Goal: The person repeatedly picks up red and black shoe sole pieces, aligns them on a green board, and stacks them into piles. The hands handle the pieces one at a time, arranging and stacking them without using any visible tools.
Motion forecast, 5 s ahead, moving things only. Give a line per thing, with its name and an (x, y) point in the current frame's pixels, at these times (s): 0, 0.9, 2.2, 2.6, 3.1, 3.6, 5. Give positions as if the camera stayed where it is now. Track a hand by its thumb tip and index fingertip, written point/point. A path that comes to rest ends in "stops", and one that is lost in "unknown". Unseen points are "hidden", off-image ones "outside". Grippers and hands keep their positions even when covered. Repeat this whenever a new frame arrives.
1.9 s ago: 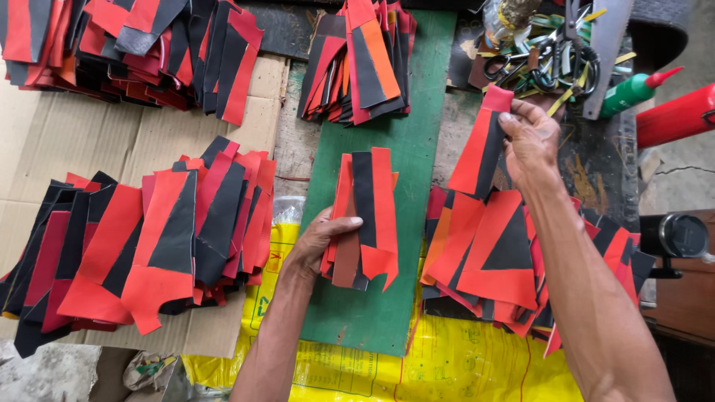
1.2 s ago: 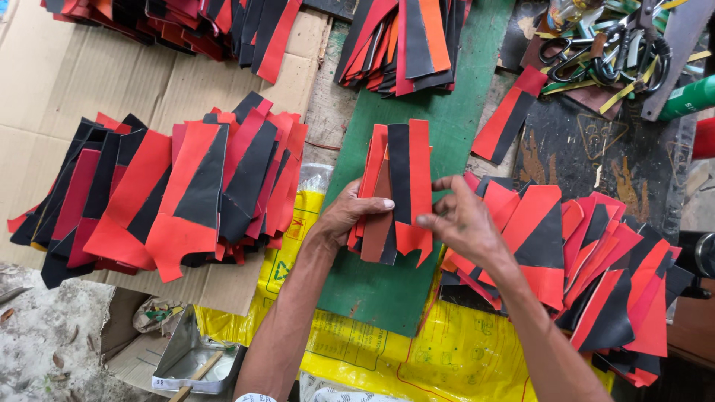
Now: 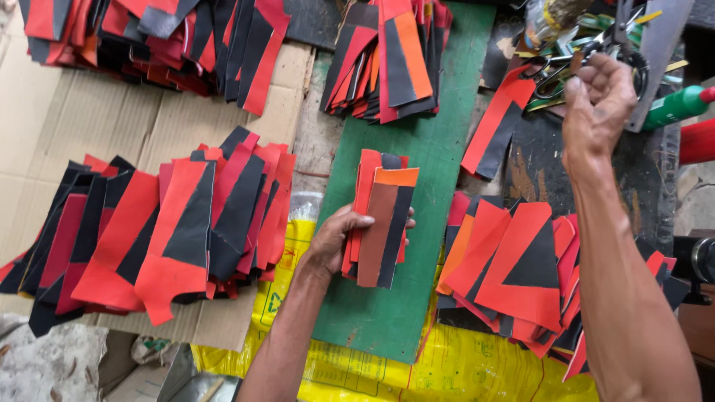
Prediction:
small bunch of red and black sole pieces: (378, 219) (339, 213) (304, 300) (307, 300) (302, 298) (302, 302) (286, 332)
brown and black piece with orange end: (387, 227) (437, 194) (392, 232) (390, 233) (388, 223) (416, 220) (469, 153)
rectangular half red, half black piece: hidden (334, 206) (299, 297) (303, 295) (298, 293) (300, 297) (364, 217)
left hand: (372, 220)/(397, 198) (344, 224)/(346, 196) (296, 316)/(317, 274) (295, 307)/(317, 274) (290, 306)/(314, 272) (282, 308)/(313, 276) (289, 346)/(299, 311)
right hand: (564, 88)/(582, 62) (466, 205)/(484, 179) (397, 231)/(431, 179) (394, 217)/(421, 186) (398, 269)/(400, 253) (433, 261)/(435, 246) (372, 238)/(382, 218)

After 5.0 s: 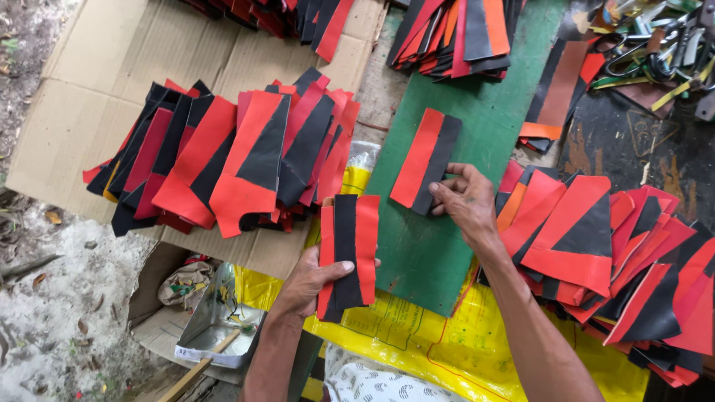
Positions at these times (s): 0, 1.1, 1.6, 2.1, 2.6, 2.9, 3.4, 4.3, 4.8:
small bunch of red and black sole pieces: (347, 257) (317, 273) (357, 281) (358, 285) (340, 287) (336, 284) (352, 284) (353, 231) (234, 247)
rectangular half red, half black piece: (426, 162) (396, 169) (416, 137) (391, 120) (399, 165) (400, 164) (409, 143) (179, 86) (179, 86)
curved black and red strip piece: (356, 251) (325, 268) (370, 278) (373, 282) (354, 285) (350, 282) (366, 281) (366, 229) (239, 235)
left hand: (351, 267)/(358, 241) (314, 281)/(333, 255) (353, 282)/(369, 264) (351, 289)/(365, 269) (331, 292)/(344, 274) (326, 290)/(340, 274) (344, 290)/(357, 272) (346, 242)/(357, 217) (233, 254)/(231, 238)
right hand: (433, 182)/(442, 166) (406, 190)/(422, 178) (436, 160)/(439, 139) (409, 147)/(414, 126) (410, 186)/(423, 173) (410, 184)/(426, 172) (423, 168)/(426, 146) (391, 136)/(397, 119) (275, 114)/(278, 64)

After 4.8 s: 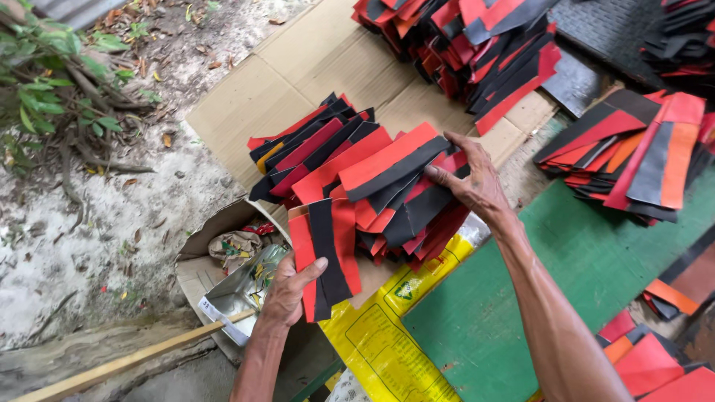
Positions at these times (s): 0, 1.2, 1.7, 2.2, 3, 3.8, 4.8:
small bunch of red and black sole pieces: (325, 257) (279, 131) (256, 90) (228, 66) (519, 275) (490, 264) (510, 274)
curved black and red strip piece: (335, 250) (293, 134) (274, 94) (242, 70) (562, 296) (519, 297) (531, 298)
tapered red piece with black edge: hidden hidden hidden hidden (513, 276) (483, 263) (504, 272)
large fanned pile of red and black pieces: (363, 184) (357, 166) (335, 136) (344, 142) stops
left hand: (323, 264)/(326, 247) (278, 121)/(282, 127) (257, 85)/(264, 89) (236, 58)/(239, 54) (533, 277)/(541, 267) (499, 271)/(512, 252) (522, 280)/(534, 260)
right hand: (431, 173)/(452, 134) (372, 250)/(400, 189) (336, 214)/(367, 152) (382, 224)/(414, 163) (579, 303)/(582, 300) (509, 353)/(529, 333) (554, 329)/(568, 315)

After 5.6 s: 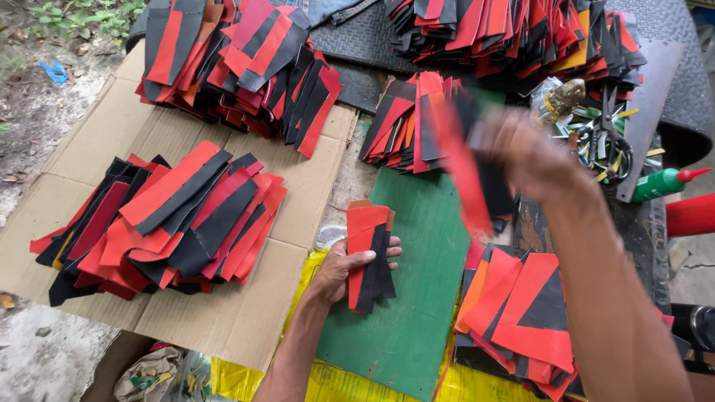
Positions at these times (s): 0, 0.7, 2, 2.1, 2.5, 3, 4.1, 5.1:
small bunch of red and black sole pieces: (368, 256) (389, 244) (361, 223) (366, 231) (405, 232) (425, 239) stops
tapered red piece with black edge: (368, 258) (395, 249) (375, 251) (385, 254) (459, 270) stops
left hand: (373, 254)/(383, 233) (387, 237)/(397, 229) (369, 249)/(356, 228) (377, 251)/(362, 232) (411, 255)/(403, 238) (430, 261)/(423, 248) stops
right hand: (480, 120)/(463, 114) (412, 257)/(415, 245) (410, 288)/(409, 257) (396, 292)/(390, 256) (471, 271)/(473, 250) (473, 283)/(469, 251) (469, 283)/(463, 247) (469, 281)/(460, 246)

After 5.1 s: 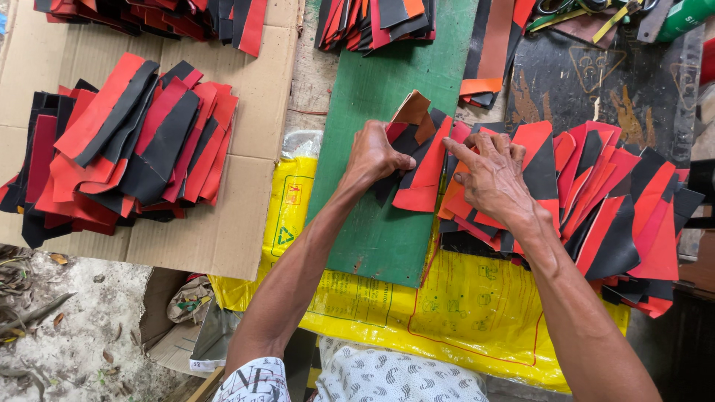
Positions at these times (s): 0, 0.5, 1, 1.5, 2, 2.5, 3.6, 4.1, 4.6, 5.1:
small bunch of red and black sole pieces: (402, 136) (396, 133) (396, 245) (395, 235) (397, 229) (352, 193) (377, 146) (330, 144) (343, 153) (332, 160)
brown and black piece with orange end: (489, 42) (489, 42) (489, 42) (489, 42) (489, 42) (489, 42) (490, 26) (385, 127) (376, 138) (363, 108)
tapered red piece with black edge: (423, 164) (420, 163) (420, 163) (422, 163) (423, 170) (530, 145) (498, 169) stops
crimson and black piece with tan tip: hidden hidden hidden hidden hidden (350, 193) (376, 146) (330, 145) (344, 153) (334, 161)
left hand: (412, 163)/(405, 146) (403, 152)/(398, 142) (381, 260)/(385, 252) (376, 255)/(375, 249) (376, 250)/(376, 242) (355, 183)/(372, 175) (368, 130)/(392, 126) (341, 138)/(348, 129) (353, 159)/(362, 140) (333, 156)/(343, 132)
right hand: (459, 180)/(446, 142) (423, 183)/(445, 144) (419, 191)/(445, 133) (430, 165)/(449, 118) (425, 164)/(452, 120) (529, 114)/(558, 73) (481, 64)/(499, 69) (428, 162)/(430, 137) (390, 164)/(408, 143) (393, 132)/(400, 103)

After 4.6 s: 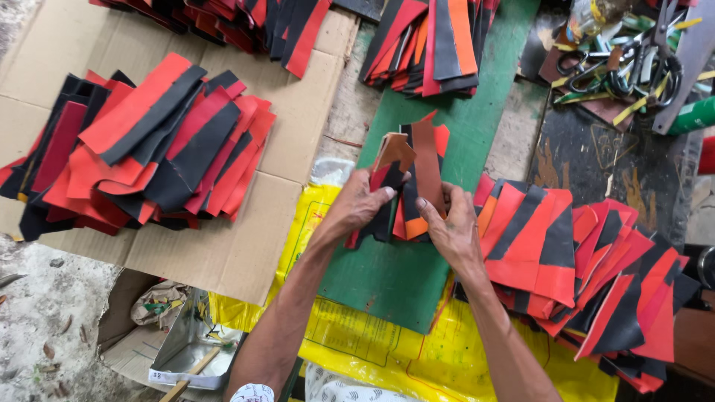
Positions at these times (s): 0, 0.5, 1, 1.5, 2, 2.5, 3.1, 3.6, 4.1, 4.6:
small bunch of red and black sole pieces: (383, 184) (378, 190) (372, 197) (389, 194) (398, 197) (366, 183) (418, 182) (429, 189) (429, 191) (371, 207)
brown and black piece with orange end: (423, 179) (440, 156) outside outside hidden hidden hidden hidden hidden hidden
crimson and black piece with tan tip: (383, 184) (377, 191) (372, 197) (388, 193) (403, 195) (441, 203) (441, 203) (449, 218) stops
left hand: (393, 192)/(404, 176) (382, 187)/(392, 166) (362, 171)/(385, 163) (374, 171)/(392, 162) (389, 191)/(400, 165) (369, 181)/(373, 163) (430, 202)/(425, 197) (437, 209)/(430, 206) (436, 210)/(431, 206) (392, 212)/(386, 212)
right hand: (426, 203)/(444, 187) (450, 179)/(457, 153) (351, 108)/(351, 90) (405, 205)/(410, 189) (416, 197)/(416, 198) (473, 231)/(468, 218) (460, 257)/(465, 230) (467, 251)/(471, 223) (457, 249)/(460, 221) (436, 257)/(462, 211)

